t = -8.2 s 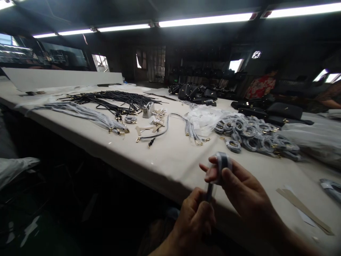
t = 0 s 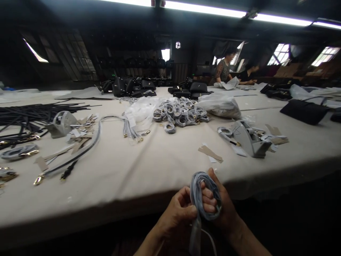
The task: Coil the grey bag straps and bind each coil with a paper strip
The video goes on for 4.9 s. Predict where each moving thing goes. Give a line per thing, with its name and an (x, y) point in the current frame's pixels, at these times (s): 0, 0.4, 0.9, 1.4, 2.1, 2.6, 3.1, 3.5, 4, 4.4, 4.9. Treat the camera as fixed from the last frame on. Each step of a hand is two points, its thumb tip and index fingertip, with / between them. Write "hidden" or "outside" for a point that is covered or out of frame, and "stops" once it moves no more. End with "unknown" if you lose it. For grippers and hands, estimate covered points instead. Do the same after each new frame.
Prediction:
grey bag strap in plastic sleeve: (205, 196) (198, 199) (197, 199) (162, 176) (160, 169) (159, 162) (158, 162) (161, 162) (160, 160) (158, 159) (148, 169)
brown and white paper strip: (210, 154) (210, 154) (210, 154) (210, 154) (210, 154) (210, 154) (210, 154) (206, 152) (210, 153) (209, 149) (152, 167)
left hand: (205, 212)/(203, 192) (194, 216)/(197, 191) (191, 218)/(192, 200) (163, 187)/(162, 185) (154, 171)/(159, 170) (159, 167)/(162, 161) (155, 165)/(160, 162) (157, 170)/(158, 172) (155, 169)/(160, 172) (158, 168)/(157, 169) (145, 172)/(149, 177)
right hand: (208, 170)/(203, 186) (199, 171)/(195, 189) (197, 175)/(201, 200) (164, 153)/(163, 165) (157, 164)/(154, 165) (159, 158)/(157, 160) (159, 159)/(157, 160) (201, 150)/(201, 149) (206, 149)/(208, 150) (205, 149)/(209, 151) (154, 167)/(156, 169)

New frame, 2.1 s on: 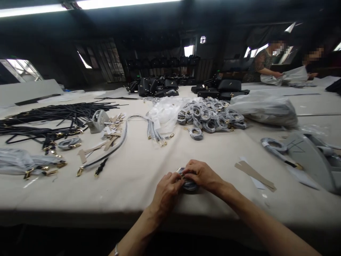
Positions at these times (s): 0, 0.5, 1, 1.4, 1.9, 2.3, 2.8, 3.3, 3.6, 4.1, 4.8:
grey bag strap in plastic sleeve: (188, 181) (186, 172) (185, 172) (188, 172) (186, 170) (186, 170) (178, 183) (184, 183) (187, 180) (187, 180) (189, 177)
brown and white paper strip: (255, 176) (255, 176) (255, 176) (248, 170) (252, 171) (256, 169) (184, 184) (175, 187) (182, 189) (189, 198) (189, 185)
left hand: (181, 183)/(187, 182) (185, 178)/(189, 172) (181, 176)/(187, 172) (183, 181)/(185, 184) (181, 180)/(186, 184) (186, 181)/(185, 182) (176, 188)/(177, 191) (185, 196)/(184, 196) (188, 193)/(179, 175) (189, 194)/(187, 187) (189, 192)/(192, 192)
right hand: (185, 175)/(180, 175) (185, 167)/(184, 169) (185, 168)/(183, 169) (240, 166)/(240, 164) (245, 165)/(248, 166) (250, 167)/(255, 171) (185, 182)/(186, 185) (186, 201)/(180, 190) (186, 191)/(183, 190) (198, 199)/(196, 184) (194, 189)/(191, 190)

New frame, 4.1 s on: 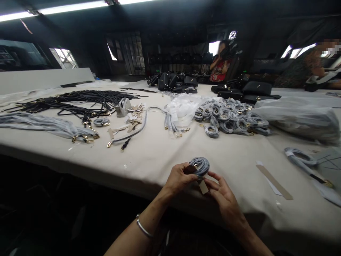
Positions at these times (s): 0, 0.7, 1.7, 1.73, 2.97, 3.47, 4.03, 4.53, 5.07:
grey bag strap in plastic sleeve: (199, 167) (201, 166) (206, 172) (206, 177) (235, 182) (245, 185) (242, 179) (224, 176) (213, 173)
brown and white paper strip: (200, 181) (201, 172) hidden hidden (229, 179) (240, 181) (237, 179) (222, 179) (208, 170)
left hand: (201, 178)/(199, 173) (200, 178)/(202, 178) (208, 183)/(210, 181) (209, 184)/(211, 183) (230, 179)/(225, 180) (236, 180)/(233, 178) (239, 180)/(232, 180) (226, 182)/(221, 182) (209, 169)/(207, 172)
right hand: (207, 185)/(207, 173) (205, 176)/(202, 177) (214, 177)/(216, 183) (215, 177)/(217, 184) outside unknown

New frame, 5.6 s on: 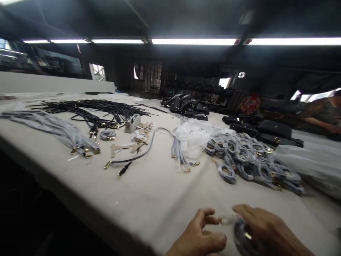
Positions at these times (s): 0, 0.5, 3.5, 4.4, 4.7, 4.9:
grey bag strap in plastic sleeve: (244, 235) (207, 147) hidden hidden hidden hidden
grey bag strap in plastic sleeve: (154, 134) (154, 134) (166, 226) (212, 204) (98, 220) (37, 247)
left hand: (224, 244)/(215, 216) (154, 192)/(159, 186) outside outside outside unknown
right hand: (246, 224)/(231, 216) (203, 150)/(204, 154) unknown

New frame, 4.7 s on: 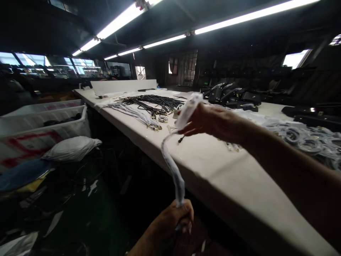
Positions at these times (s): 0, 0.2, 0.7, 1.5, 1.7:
grey bag strap in plastic sleeve: (172, 160) (147, 161) (152, 182) (189, 201) (195, 190)
left hand: (186, 200)/(189, 217) (151, 164)/(152, 179) (133, 157)/(135, 163) (187, 207)/(188, 191) (190, 194)/(198, 190)
right hand: (189, 118)/(177, 127) (170, 177)/(163, 177) (145, 210)/(147, 187) (193, 193)/(190, 214) (198, 183)/(192, 200)

